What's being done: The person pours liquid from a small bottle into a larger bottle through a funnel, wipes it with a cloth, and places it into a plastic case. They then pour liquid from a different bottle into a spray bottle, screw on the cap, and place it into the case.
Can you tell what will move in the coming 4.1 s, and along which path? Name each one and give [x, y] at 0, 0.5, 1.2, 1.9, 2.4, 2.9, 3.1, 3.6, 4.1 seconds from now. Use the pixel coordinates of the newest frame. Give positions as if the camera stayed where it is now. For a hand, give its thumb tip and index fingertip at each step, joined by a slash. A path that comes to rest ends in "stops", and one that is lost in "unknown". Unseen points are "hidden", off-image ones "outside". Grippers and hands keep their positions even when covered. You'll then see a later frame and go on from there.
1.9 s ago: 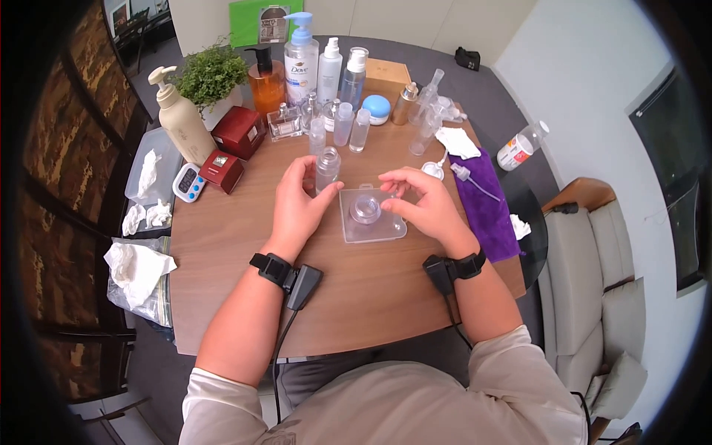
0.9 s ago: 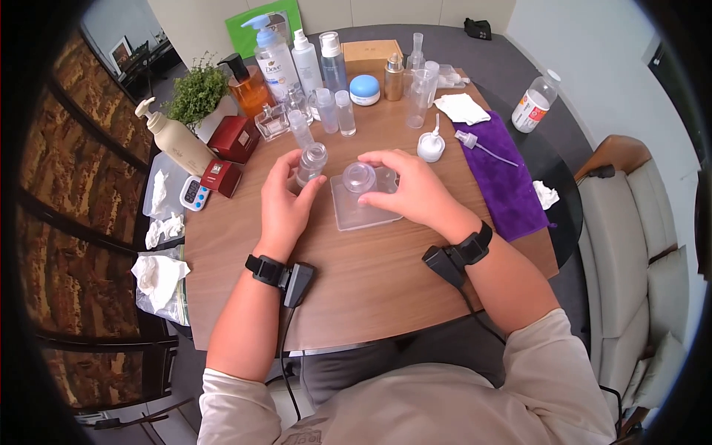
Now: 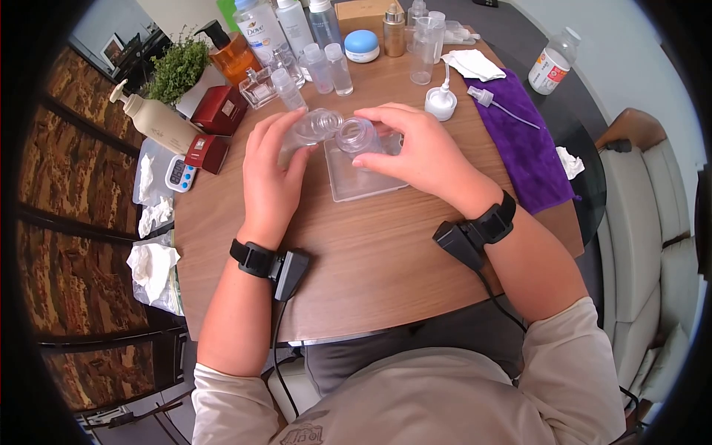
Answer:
left hand: [306, 150]/[300, 111] [298, 149]/[299, 109] [292, 150]/[300, 106] stops

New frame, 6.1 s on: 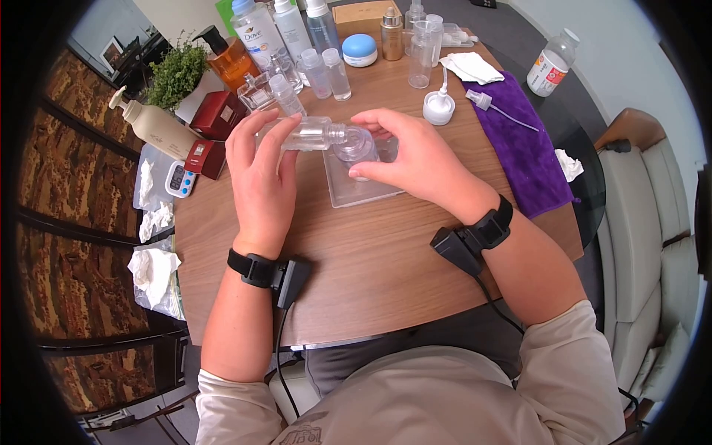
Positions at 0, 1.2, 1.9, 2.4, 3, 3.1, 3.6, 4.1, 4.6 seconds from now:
clear plastic spray bottle: [299, 135] [311, 136] [317, 135] [317, 130] [369, 117] [377, 123] [362, 103] [345, 108] [340, 127]
short clear wide-mouth bottle: [355, 147] [369, 149] [368, 151] [366, 149] [365, 149] [364, 148] [367, 150] [362, 163] [347, 160]
left hand: [285, 154]/[295, 116] [292, 151]/[306, 117] [292, 150]/[310, 116] [291, 145]/[314, 111] [349, 126]/[389, 103] [355, 128]/[407, 110] [378, 156]/[344, 28] [361, 181]/[333, 133] [363, 174]/[342, 140]
right hand: [354, 172]/[356, 121] [363, 172]/[365, 128] [362, 174]/[364, 130] [363, 174]/[363, 129] [363, 176]/[364, 114] [363, 175]/[363, 110] [365, 178]/[362, 109] [360, 146]/[372, 51] [337, 146]/[332, 83]

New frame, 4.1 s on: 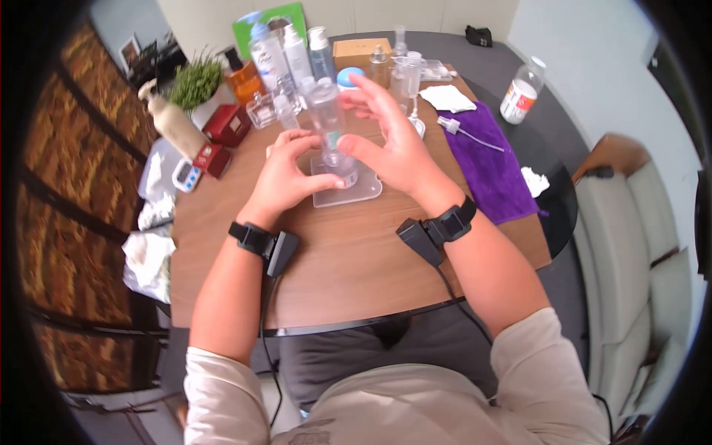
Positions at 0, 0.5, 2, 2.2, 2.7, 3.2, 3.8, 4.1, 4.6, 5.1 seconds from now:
clear plastic spray bottle: [327, 118] [324, 135] [337, 138] [333, 116] [331, 130] [327, 141] [339, 134] [344, 120] [346, 139] [332, 122]
left hand: [340, 184]/[321, 145] [341, 177]/[327, 151] [341, 178]/[328, 153] [341, 178]/[328, 152] [341, 177]/[328, 153] [342, 178]/[330, 154] [340, 177]/[327, 152] [343, 179]/[329, 154] stops
right hand: [335, 145]/[351, 78] [320, 149]/[321, 101] [327, 146]/[327, 103] [325, 127]/[329, 96] [327, 139]/[325, 106] [318, 145]/[313, 115] [336, 138]/[335, 110] [332, 119]/[335, 103] [328, 140]/[326, 117] [325, 136]/[324, 110]

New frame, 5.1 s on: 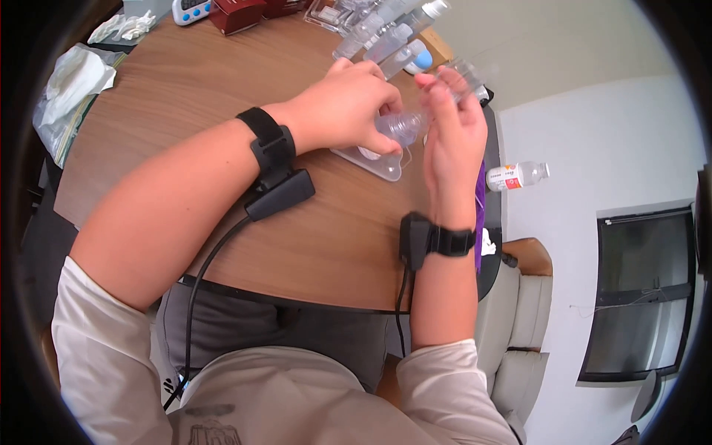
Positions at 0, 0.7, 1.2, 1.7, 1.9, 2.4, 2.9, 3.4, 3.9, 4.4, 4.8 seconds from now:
clear plastic spray bottle: [443, 99] [441, 95] [451, 122] [441, 115] [449, 119] [452, 112] [450, 111] [455, 130] [443, 102] [452, 128] [448, 123]
right hand: [431, 104]/[440, 80] [420, 98]/[433, 73] [439, 117]/[445, 89] [425, 116]/[427, 88] [445, 116]/[447, 93] [449, 108]/[457, 84] [428, 114]/[443, 87] [446, 121]/[447, 99] [427, 109]/[443, 86] [434, 129]/[446, 100] [431, 120]/[446, 91]

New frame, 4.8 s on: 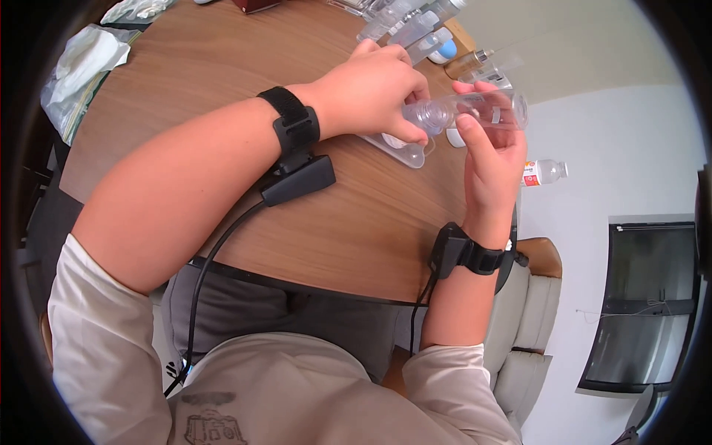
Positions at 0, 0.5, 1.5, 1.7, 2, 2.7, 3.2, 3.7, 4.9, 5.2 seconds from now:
clear plastic spray bottle: [478, 111] [478, 98] [494, 107] [490, 107] [485, 102] [467, 125] [468, 95] [485, 107] [474, 94] [473, 92]
short clear wide-mouth bottle: [417, 118] [420, 118] [417, 118] [417, 119] [418, 118] [414, 118] [415, 119] [416, 118] [401, 120] [399, 116]
right hand: [462, 107]/[477, 80] [470, 93]/[477, 75] [485, 103]/[498, 80] [483, 102]/[494, 81] [479, 102]/[493, 80] [448, 120]/[466, 87] [437, 115]/[460, 76] [459, 109]/[483, 78] [463, 105]/[471, 83] [461, 107]/[472, 83]

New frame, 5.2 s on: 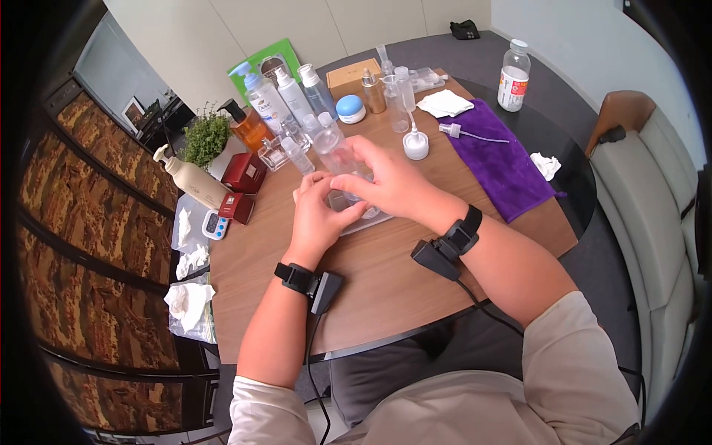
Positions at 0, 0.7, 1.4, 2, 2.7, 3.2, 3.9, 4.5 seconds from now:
clear plastic spray bottle: [338, 159] [333, 197] [298, 158] [302, 163] [313, 163] [313, 173] stops
spray pump cap with dip tube: [453, 130] [453, 130] [451, 127] [415, 84] [361, 139] [352, 161] [358, 159] [351, 159]
left hand: [361, 207]/[344, 183] [351, 212]/[301, 165] [282, 178]/[278, 166] [292, 178]/[281, 163] [274, 175]/[286, 161] [275, 175]/[284, 156] [282, 175]/[291, 156] [281, 175]/[290, 157]
right hand: [337, 182]/[338, 150] [340, 203]/[335, 175] [449, 130]/[445, 126] [416, 86]/[425, 71] [366, 143]/[369, 130] [356, 169]/[349, 150] [352, 176]/[350, 137] [352, 172]/[348, 125]

